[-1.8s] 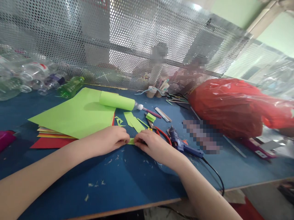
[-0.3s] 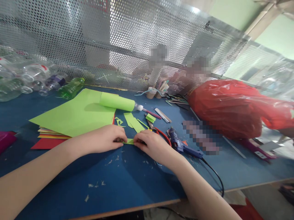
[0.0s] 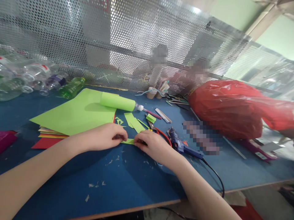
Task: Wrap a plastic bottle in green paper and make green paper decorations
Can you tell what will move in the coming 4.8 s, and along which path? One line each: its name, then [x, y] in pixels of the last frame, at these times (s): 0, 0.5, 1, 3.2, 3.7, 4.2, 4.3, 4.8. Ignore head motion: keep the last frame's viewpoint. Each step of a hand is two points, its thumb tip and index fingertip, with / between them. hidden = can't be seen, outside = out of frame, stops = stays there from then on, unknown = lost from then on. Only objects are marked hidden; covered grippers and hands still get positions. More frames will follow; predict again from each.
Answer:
left hand: [119, 139]/[126, 143] [120, 126]/[121, 128] [121, 121]/[118, 128] [128, 141]/[127, 146] [129, 140]/[128, 145] [127, 141]/[128, 144] stops

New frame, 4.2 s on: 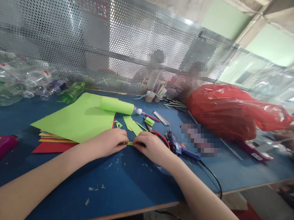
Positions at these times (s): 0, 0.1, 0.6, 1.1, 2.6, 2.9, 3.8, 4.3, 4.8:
small green paper strip: [130, 144] [130, 144] [132, 144] [131, 143] [139, 123] [136, 124] [139, 126] stops
left hand: [127, 144]/[127, 147] [127, 144]/[127, 147] [127, 143]/[125, 147] [129, 142]/[128, 146] [137, 123]/[135, 121] [140, 125]/[136, 127] [137, 122]/[134, 119] [136, 124]/[134, 121] [137, 120]/[138, 122]
right hand: [135, 144]/[133, 146] [135, 144]/[133, 146] [136, 144]/[134, 145] [135, 142]/[134, 145] [143, 127]/[140, 135] [140, 130]/[135, 134] [139, 130]/[139, 128] [143, 128]/[141, 129] [143, 129]/[141, 129]

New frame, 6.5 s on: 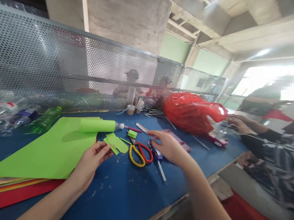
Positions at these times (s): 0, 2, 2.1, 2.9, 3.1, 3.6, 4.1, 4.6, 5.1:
small green paper strip: [112, 147] [115, 156] [115, 156] [115, 155] [115, 155] [114, 154] stops
blue hot glue gun: [157, 153] [142, 157] [142, 156] [142, 157] [141, 154] [142, 158] [143, 160] [142, 163] [141, 161]
left hand: [114, 144]/[112, 145] [116, 153]/[115, 144] [117, 153]/[115, 144] [116, 152]/[115, 143] [116, 152]/[116, 142] [115, 151]/[114, 142] [115, 150]/[114, 141] [113, 147]/[111, 139] [114, 148]/[112, 139]
right hand: [152, 144]/[145, 136] [133, 162]/[131, 151] [133, 162]/[131, 151] [132, 164]/[131, 152] [131, 161]/[131, 151] [132, 165]/[132, 154] [132, 168]/[132, 156] [132, 172]/[134, 159] [131, 168]/[129, 156]

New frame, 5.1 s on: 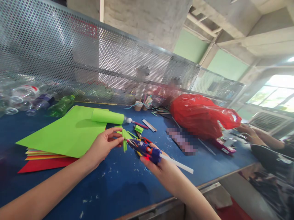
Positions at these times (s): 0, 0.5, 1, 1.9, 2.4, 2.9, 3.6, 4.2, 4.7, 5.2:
small green paper strip: [124, 142] [123, 139] [123, 138] [122, 138] [122, 138] [121, 137] [120, 135] [121, 131] stops
blue hot glue gun: [150, 153] [150, 158] [150, 157] [151, 159] [151, 159] [160, 146] [164, 148] [161, 145] stops
left hand: [126, 138]/[123, 131] [124, 135]/[121, 129] [124, 135]/[121, 129] [123, 135]/[121, 128] [123, 135]/[120, 128] [122, 134]/[119, 128] [121, 132]/[117, 126] [122, 130]/[119, 128] stops
right hand: [141, 158]/[139, 148] [141, 165]/[141, 153] [140, 163]/[141, 152] [141, 167]/[142, 154] [141, 167]/[141, 155] [168, 156]/[163, 148] [168, 151]/[163, 143] [120, 142]/[123, 137] [124, 137]/[124, 137] [125, 137]/[125, 136]

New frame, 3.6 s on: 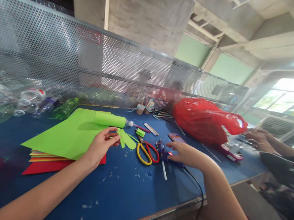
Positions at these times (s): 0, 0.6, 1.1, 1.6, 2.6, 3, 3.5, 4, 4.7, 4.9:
left hand: [122, 136]/[118, 130] [123, 134]/[120, 132] [124, 135]/[120, 134] [122, 134]/[120, 132] [125, 138]/[123, 135] [123, 141]/[122, 140] [123, 142]/[124, 141] [119, 137]/[120, 138] stops
right hand: [170, 156]/[165, 147] [121, 146]/[124, 141] [126, 141]/[125, 141] [126, 141]/[126, 140] [128, 140]/[126, 140] [127, 141]/[126, 141] [127, 141]/[125, 142] [130, 138]/[128, 139] stops

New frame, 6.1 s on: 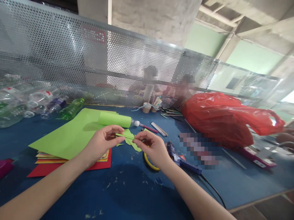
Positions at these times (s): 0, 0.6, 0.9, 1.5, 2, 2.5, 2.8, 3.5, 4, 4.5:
small green paper strip: [126, 137] [129, 141] [132, 141] [130, 143] [129, 143] [129, 139] [129, 140] [129, 136] [126, 137] [126, 137]
left hand: [124, 137]/[124, 132] [127, 142]/[126, 138] [127, 141]/[125, 140] [127, 143]/[127, 143] [126, 143]/[128, 143] [124, 141]/[125, 142] [123, 141]/[125, 143] [121, 137]/[122, 138] [126, 138]/[127, 136] [127, 137]/[127, 137]
right hand: [134, 141]/[135, 140] [133, 142]/[132, 142] [132, 143]/[132, 141] [135, 142]/[130, 142] [135, 142]/[130, 142] [136, 138]/[133, 137] [133, 141]/[131, 140] [138, 136]/[133, 136] [132, 142]/[130, 140] [131, 144]/[129, 142]

